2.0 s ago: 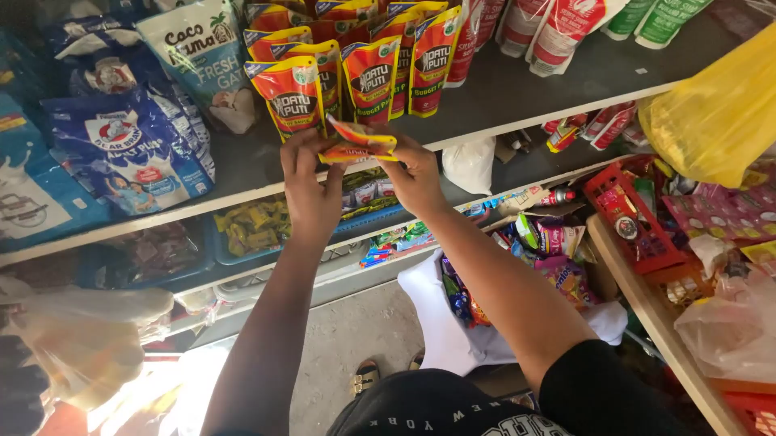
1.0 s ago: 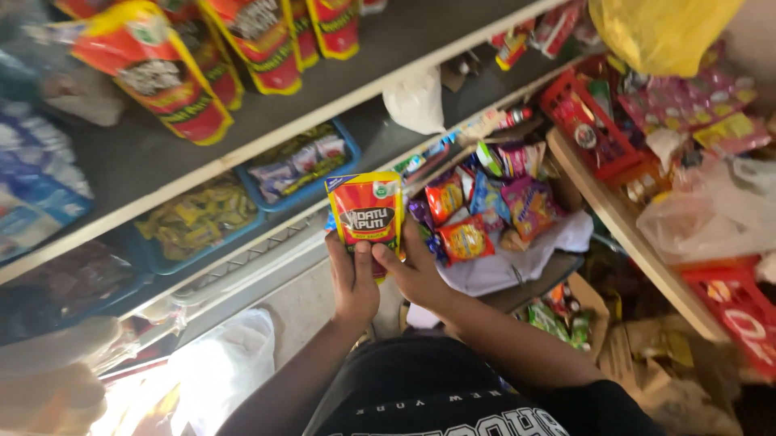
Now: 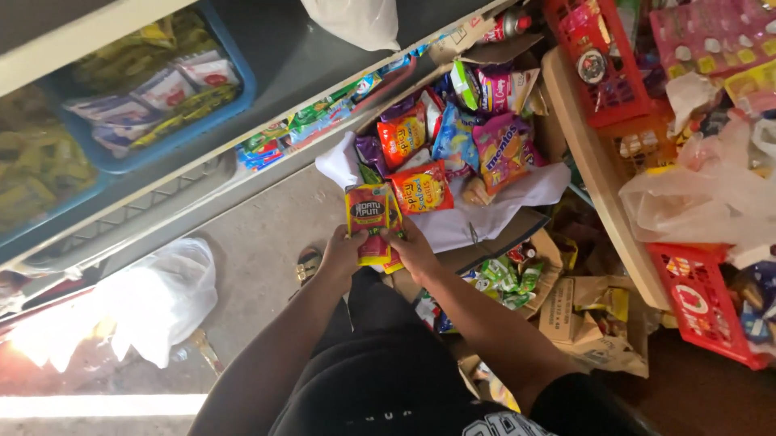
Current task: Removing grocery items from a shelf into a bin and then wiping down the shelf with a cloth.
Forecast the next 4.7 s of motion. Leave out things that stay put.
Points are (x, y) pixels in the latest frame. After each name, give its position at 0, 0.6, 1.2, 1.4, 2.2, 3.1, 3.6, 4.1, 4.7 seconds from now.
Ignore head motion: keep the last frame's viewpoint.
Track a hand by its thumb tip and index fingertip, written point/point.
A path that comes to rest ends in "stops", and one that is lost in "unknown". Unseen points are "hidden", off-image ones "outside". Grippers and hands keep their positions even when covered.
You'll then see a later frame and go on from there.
red and yellow Datu Puti pouches: (373, 220) (412, 193) (391, 191) (396, 193) (377, 236) stops
red and yellow Datu Puti pouch: outside outside outside outside outside outside outside outside (122, 181)
left hand: (365, 229)/(362, 226) (372, 207)/(367, 204) (374, 208)/(365, 194) (383, 210)/(361, 186) (126, 247)/(55, 237) outside outside outside outside
right hand: (384, 230)/(383, 219) (412, 190)/(415, 186) (406, 200)/(411, 184) (415, 208)/(428, 177) (304, 183)/(292, 138) outside outside outside (195, 196)/(172, 179)

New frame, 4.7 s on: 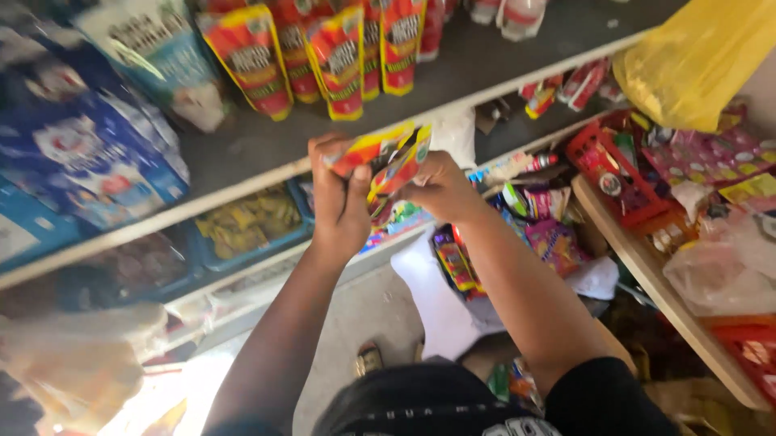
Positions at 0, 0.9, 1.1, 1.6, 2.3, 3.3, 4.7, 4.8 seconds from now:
red and yellow Datu Puti pouch: (400, 167) (469, 253) (460, 265) (454, 270) (476, 267) stops
red and yellow Datu Puti pouch: (366, 153) (450, 249) (441, 257) (438, 266) hidden hidden hidden hidden
red and yellow Datu Puti pouches: (339, 63) hidden hidden hidden hidden (362, 92) (449, 97) (458, 102)
left hand: (363, 164)/(352, 149) (463, 269)/(452, 255) (454, 284)/(449, 274) (456, 292)/(442, 278) (426, 250)/(430, 253) (353, 117)/(337, 103) (407, 93)/(406, 87) (417, 104)/(414, 100)
right hand: (394, 198)/(389, 188) (471, 256)/(469, 249) (456, 276)/(459, 267) (454, 280)/(460, 267) (463, 215)/(461, 213) (372, 123)/(382, 75) (436, 130)/(436, 107) (450, 126)/(448, 69)

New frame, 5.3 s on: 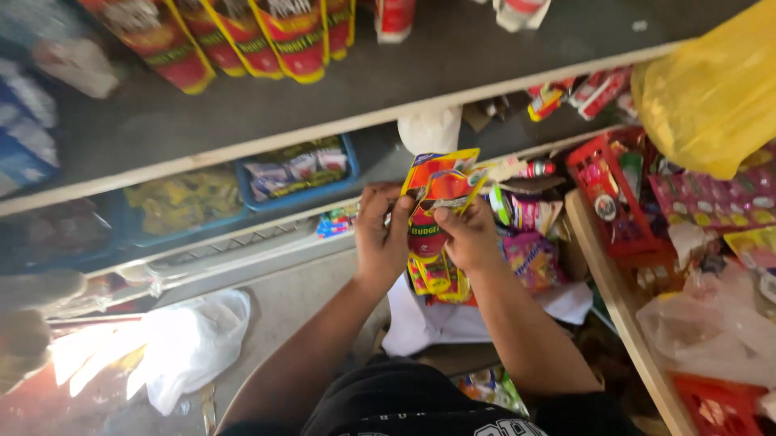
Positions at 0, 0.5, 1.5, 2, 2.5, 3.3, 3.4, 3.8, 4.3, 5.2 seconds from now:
red and yellow Datu Puti pouches: (436, 200) (446, 256) (420, 251) (435, 259) (435, 259) (435, 259) (435, 259) (435, 259) (435, 259) hidden
red and yellow Datu Puti pouches: (293, 30) (293, 30) (293, 30) (293, 30) (293, 30) (349, 29) (349, 30) (352, 60) (384, 100) (440, 278)
left hand: (408, 200)/(406, 196) (436, 281)/(424, 265) (436, 280)/(427, 257) (422, 257)/(422, 244) (334, 118)/(321, 89) (334, 90)/(312, 54) (330, 92)/(315, 62) (315, 82)/(297, 48) (360, 128)/(332, 73) (431, 289)/(423, 284)
right hand: (439, 211)/(436, 193) (446, 252)/(448, 239) (433, 250)/(433, 241) (446, 226)/(452, 209) (355, 100)/(367, 60) (338, 81)/(379, 33) (334, 80)/(374, 31) (332, 79)/(340, 51) (366, 115)/(376, 95) (437, 271)/(440, 264)

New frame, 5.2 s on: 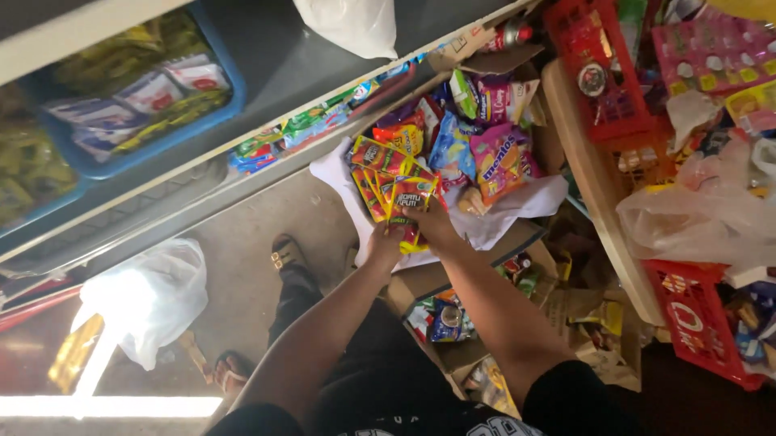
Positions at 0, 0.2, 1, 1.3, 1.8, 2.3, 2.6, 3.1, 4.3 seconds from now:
red and yellow Datu Puti pouches: (410, 208) (406, 202) (398, 170) (408, 181) (408, 181) (408, 181) (408, 181) (408, 181) hidden
red and yellow Datu Puti pouch: outside outside outside outside outside outside outside outside (387, 184)
red and yellow Datu Puti pouch: outside outside outside outside outside outside outside outside (395, 197)
left hand: (401, 227)/(391, 220) (400, 221)/(391, 215) (387, 202)/(373, 175) (376, 201)/(374, 194) outside outside outside outside (386, 201)/(382, 196)
right hand: (404, 206)/(408, 195) (402, 195)/(407, 180) (407, 188)/(409, 160) (412, 176)/(413, 164) (226, 150)/(237, 140) outside outside outside (393, 220)/(399, 188)

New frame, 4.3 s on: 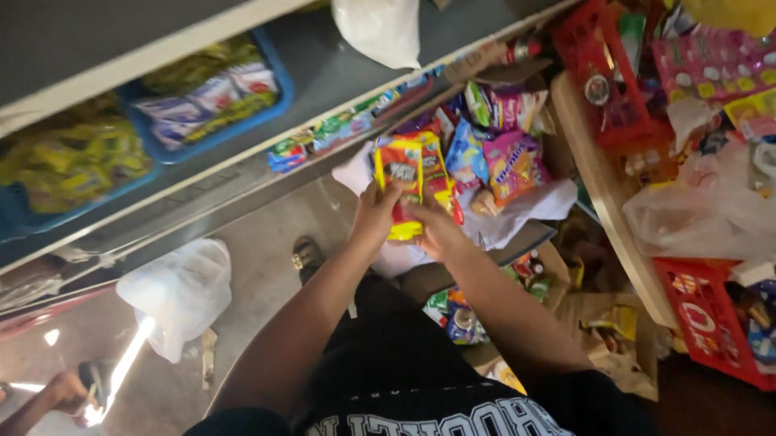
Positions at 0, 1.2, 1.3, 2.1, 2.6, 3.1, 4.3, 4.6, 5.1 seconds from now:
red and yellow Datu Puti pouch: (398, 179) (410, 183) (412, 187) (412, 187) (412, 187) (412, 187) (412, 187) (412, 187) hidden
red and yellow Datu Puti pouch: (406, 182) (423, 168) (424, 162) hidden hidden hidden hidden hidden hidden
red and yellow Datu Puti pouch: hidden hidden hidden outside outside outside (228, 48) (376, 115) (445, 186)
red and yellow Datu Puti pouch: hidden hidden hidden outside outside outside (86, 5) (346, 90) (385, 195)
left hand: (399, 184)/(394, 183) (409, 223)/(410, 211) (406, 217)/(409, 211) outside outside outside (191, 118)/outside (375, 157)/(316, 87) (400, 219)/(389, 203)
right hand: (405, 201)/(410, 176) (422, 190)/(421, 173) (421, 184)/(419, 171) (200, 72)/(182, 49) (120, 9)/outside outside (241, 100)/(208, 18) (374, 146)/(368, 115) (436, 194)/(437, 188)

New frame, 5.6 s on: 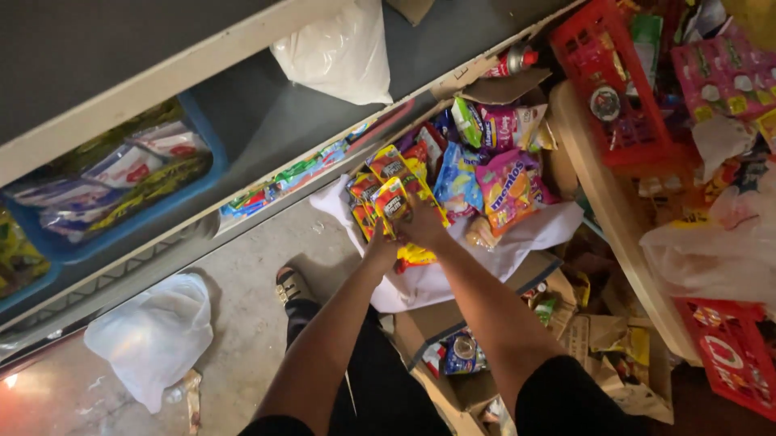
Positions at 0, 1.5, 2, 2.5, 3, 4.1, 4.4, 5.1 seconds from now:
peach cloth: hidden hidden (590, 430) outside (456, 278) (385, 73) (414, 59) (305, 136)
left hand: (406, 239)/(380, 215) (325, 232)/(327, 212) outside (256, 367)/(265, 331) outside outside outside outside
right hand: (392, 223)/(405, 190) (437, 197)/(437, 185) (562, 250)/(513, 212) outside (545, 337)/(545, 320) (402, 19)/(408, 5) (440, 37)/(437, 23) outside

